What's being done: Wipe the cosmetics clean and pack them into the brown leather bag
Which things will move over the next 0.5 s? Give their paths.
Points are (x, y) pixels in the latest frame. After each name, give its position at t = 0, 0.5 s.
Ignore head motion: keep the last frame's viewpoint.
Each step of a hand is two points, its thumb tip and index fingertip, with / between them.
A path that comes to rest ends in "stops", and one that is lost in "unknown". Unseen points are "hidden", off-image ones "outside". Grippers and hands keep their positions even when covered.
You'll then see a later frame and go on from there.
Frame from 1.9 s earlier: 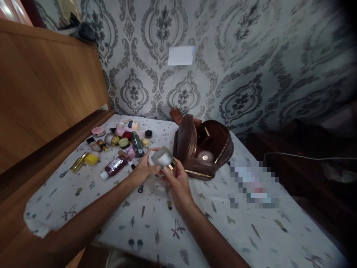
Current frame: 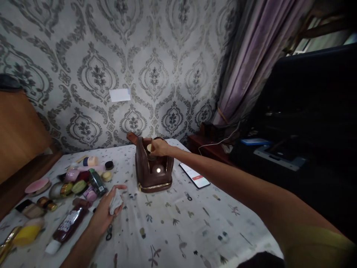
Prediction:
frosted jar with gold lid: (151, 149) (151, 156)

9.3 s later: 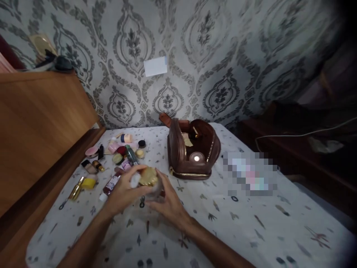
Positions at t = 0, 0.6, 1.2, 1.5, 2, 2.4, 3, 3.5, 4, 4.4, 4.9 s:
frosted jar with gold lid: (150, 181) (154, 196) (157, 183) (163, 191) (151, 193) (158, 179) (153, 180) (157, 184) (156, 185) (158, 181) (155, 185)
white wipe: (135, 179) (142, 184) (149, 189) (146, 189) (141, 188) (154, 195) (150, 197) (154, 200) (150, 196) (153, 193) (147, 192)
left hand: (147, 182)/(144, 166) (158, 180)/(160, 182) (153, 190)/(146, 171) (160, 197)/(166, 180) (148, 168)/(155, 170) (154, 188)/(146, 170) (142, 173)/(144, 166) (145, 175)/(146, 168) (145, 175)/(143, 170) (149, 181)/(143, 169) (144, 176)/(148, 174)
right hand: (146, 200)/(154, 170) (154, 202)/(149, 182) (155, 197)/(158, 176) (158, 198)/(155, 181) (147, 210)/(149, 180) (156, 187)/(159, 173) (158, 183)/(158, 178) (163, 178)/(152, 177) (162, 176)/(152, 178) (163, 176)/(156, 175) (161, 179)/(153, 177)

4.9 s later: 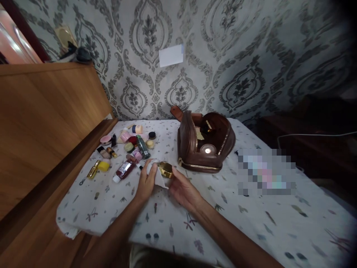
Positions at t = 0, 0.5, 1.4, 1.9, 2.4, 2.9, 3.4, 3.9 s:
frosted jar with gold lid: (165, 171) (166, 171) (165, 175) (160, 196) (199, 145) (205, 135) (205, 142) (204, 142)
white wipe: (158, 176) (158, 173) (152, 178) (152, 175) (151, 172) (155, 175) stops
left hand: (155, 162)/(159, 161) (158, 165)/(157, 158) (152, 169)/(150, 165) unknown
right hand: (172, 166)/(164, 164) (172, 163)/(164, 165) (162, 182)/(159, 168) (157, 213)/(153, 186) (201, 157)/(199, 141) (206, 145)/(205, 140) (205, 146)/(205, 144) (205, 147)/(205, 144)

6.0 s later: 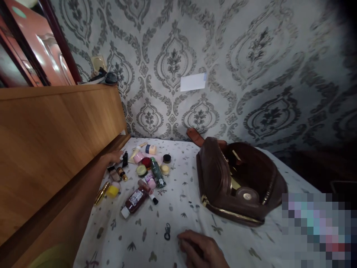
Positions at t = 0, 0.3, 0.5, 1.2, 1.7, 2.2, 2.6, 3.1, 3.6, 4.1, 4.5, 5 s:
round pink compact: (117, 156) (120, 145) (148, 160) (209, 227) (196, 255) (214, 240) (209, 245) (211, 226) (212, 232) (205, 238) (204, 221) (206, 223)
white wipe: hidden (120, 148) (141, 160) (208, 230) (183, 238) (198, 239) (195, 239) (199, 236) (214, 255) (190, 225) (205, 235) (208, 242)
left hand: (127, 156)/(126, 153) (124, 152)/(125, 143) (147, 168)/(151, 151) (211, 242)/(213, 211) (205, 214)/(202, 222) (199, 213)/(198, 215) (195, 213)/(199, 211) (210, 242)/(202, 212) (215, 256)/(210, 212) (197, 230)/(199, 205) (201, 231)/(205, 209) (204, 238)/(208, 212)
right hand: (181, 238)/(176, 244) (181, 239)/(176, 241) (191, 230)/(180, 222) (201, 239)/(199, 206) outside/(193, 223) (218, 240)/(203, 229) (212, 237)/(195, 222) (214, 234)/(202, 228) (213, 223)/(202, 220) (204, 245)/(197, 218) (208, 237)/(202, 223) (209, 237)/(204, 213)

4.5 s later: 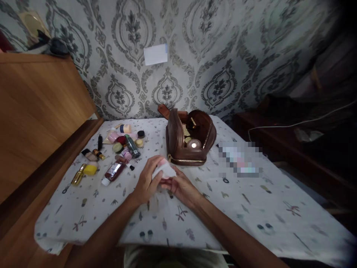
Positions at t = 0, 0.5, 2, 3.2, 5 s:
round pink compact: (163, 165) (165, 165) (167, 168) (178, 153) hidden
white wipe: (164, 172) (166, 176) (155, 168) (162, 155) hidden
left hand: (161, 170)/(165, 157) (164, 175)/(167, 159) (159, 166)/(162, 160) (162, 147)/(163, 144) unknown
right hand: (166, 173)/(165, 168) (167, 173)/(166, 162) (176, 164)/(170, 163) (184, 152)/(182, 140) (197, 133)/(196, 131)

